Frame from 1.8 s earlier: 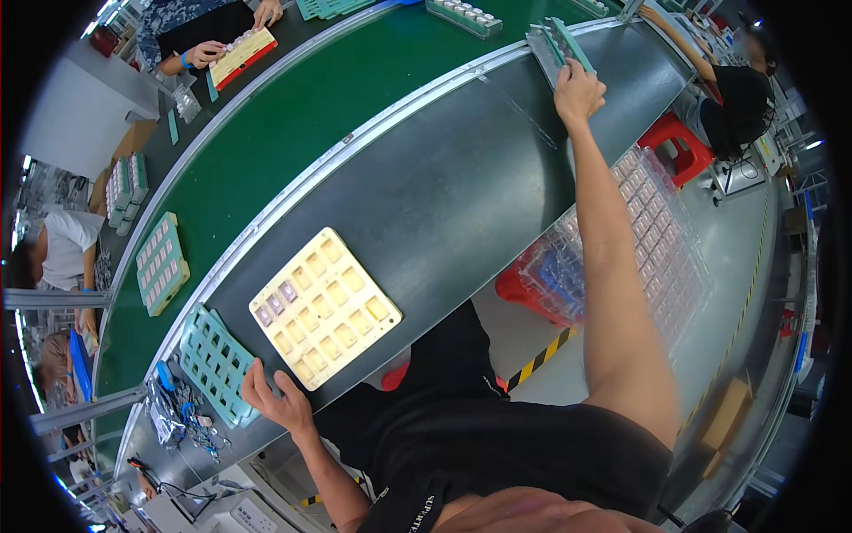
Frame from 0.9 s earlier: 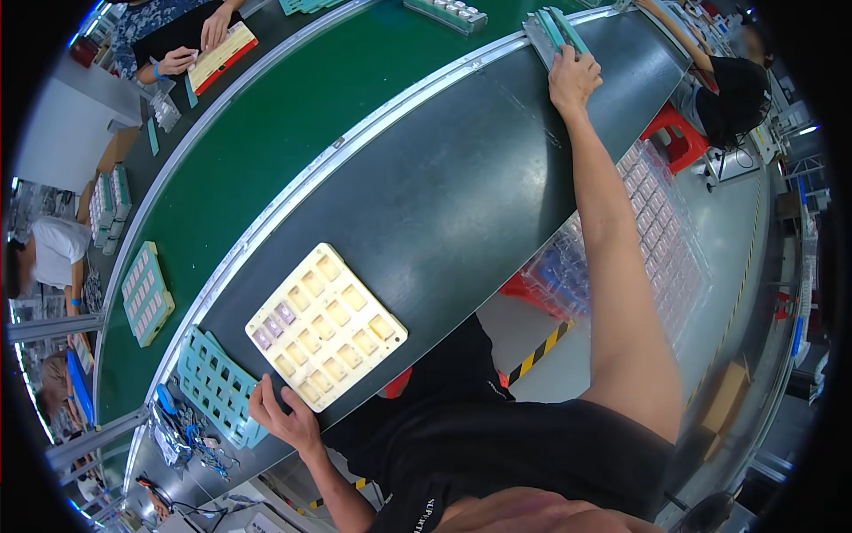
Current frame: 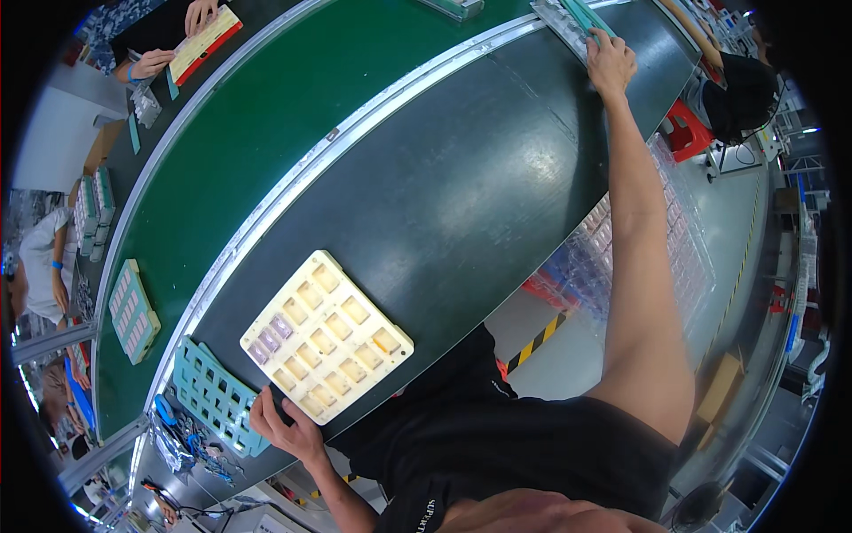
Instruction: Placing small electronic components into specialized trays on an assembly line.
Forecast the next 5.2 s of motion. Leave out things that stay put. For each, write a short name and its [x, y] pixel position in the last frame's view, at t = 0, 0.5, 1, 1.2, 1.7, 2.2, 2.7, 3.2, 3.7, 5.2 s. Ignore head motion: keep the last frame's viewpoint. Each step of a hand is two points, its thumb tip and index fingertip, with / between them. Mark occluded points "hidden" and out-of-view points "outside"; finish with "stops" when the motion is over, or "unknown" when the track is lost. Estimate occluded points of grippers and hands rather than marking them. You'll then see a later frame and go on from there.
empty metal fixture: [564, 32] [579, 41] stops
metal fixture with rows of components: [453, 5] [453, 5] [382, 13] [395, 87] [465, 309] [464, 255] [464, 241] stops
teal strip: hidden hidden hidden hidden [437, 345] [430, 320] [422, 322] [405, 333] stops
small pale pink component: hidden hidden hidden hidden hidden hidden hidden [428, 194] hidden [285, 342]
small pale pink component: hidden hidden hidden hidden hidden hidden hidden [452, 179] [479, 140] [299, 330]
left hand: [283, 404]/[264, 390] [282, 405]/[265, 389] [289, 399]/[272, 388] [286, 396]/[269, 387] [389, 380]/[383, 359] [460, 219]/[456, 221] [423, 220]/[415, 224] [443, 153]/[422, 150] [354, 193]/[346, 179] [275, 291]/[276, 276]
right hand: [589, 40]/[593, 29] [512, 12]/outside [419, 23]/outside [438, 87]/[470, 46] [480, 292]/[515, 227] [525, 251]/[519, 218] [537, 228]/[540, 202] [448, 142]/[458, 140] [460, 123]/[468, 123] [304, 255]/[303, 249]

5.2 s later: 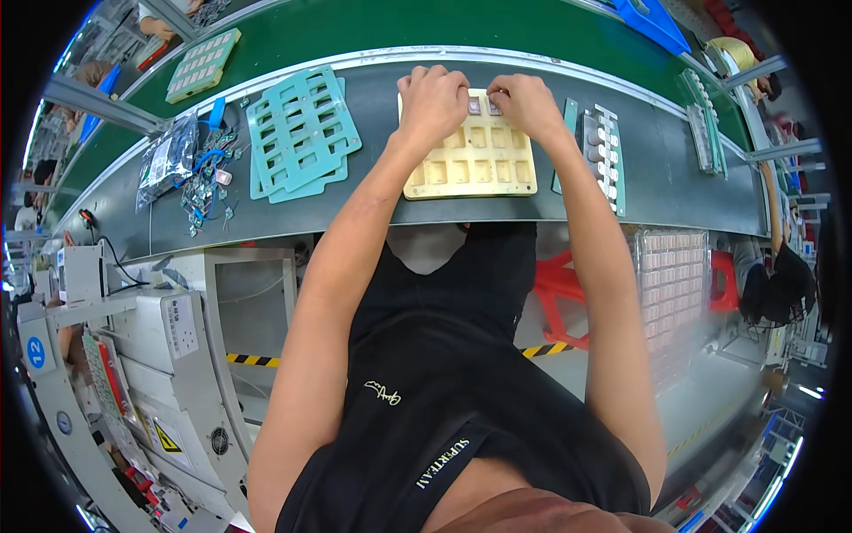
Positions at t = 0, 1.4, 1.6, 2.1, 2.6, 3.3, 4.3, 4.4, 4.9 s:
small pale pink component: hidden [594, 129] [527, 100] [413, 132] [416, 126] [415, 134] stops
small pale pink component: hidden [609, 138] [609, 137] [619, 125] [587, 112] [529, 93] [515, 107] stops
left hand: [461, 90]/[463, 88] [589, 131]/[577, 119] [522, 104]/[517, 94] [407, 129]/[405, 126] [417, 130]/[415, 122] [413, 131]/[411, 126] [407, 132]/[408, 125] [404, 132]/[405, 124] [489, 108]/[490, 100]
right hand: [498, 93]/[493, 92] [608, 136]/[604, 142] [608, 135]/[607, 139] [619, 124]/[627, 133] [646, 139]/[647, 135] [535, 95]/[545, 93] [559, 109]/[561, 103] [608, 129]/[609, 126] [617, 163]/[615, 162]

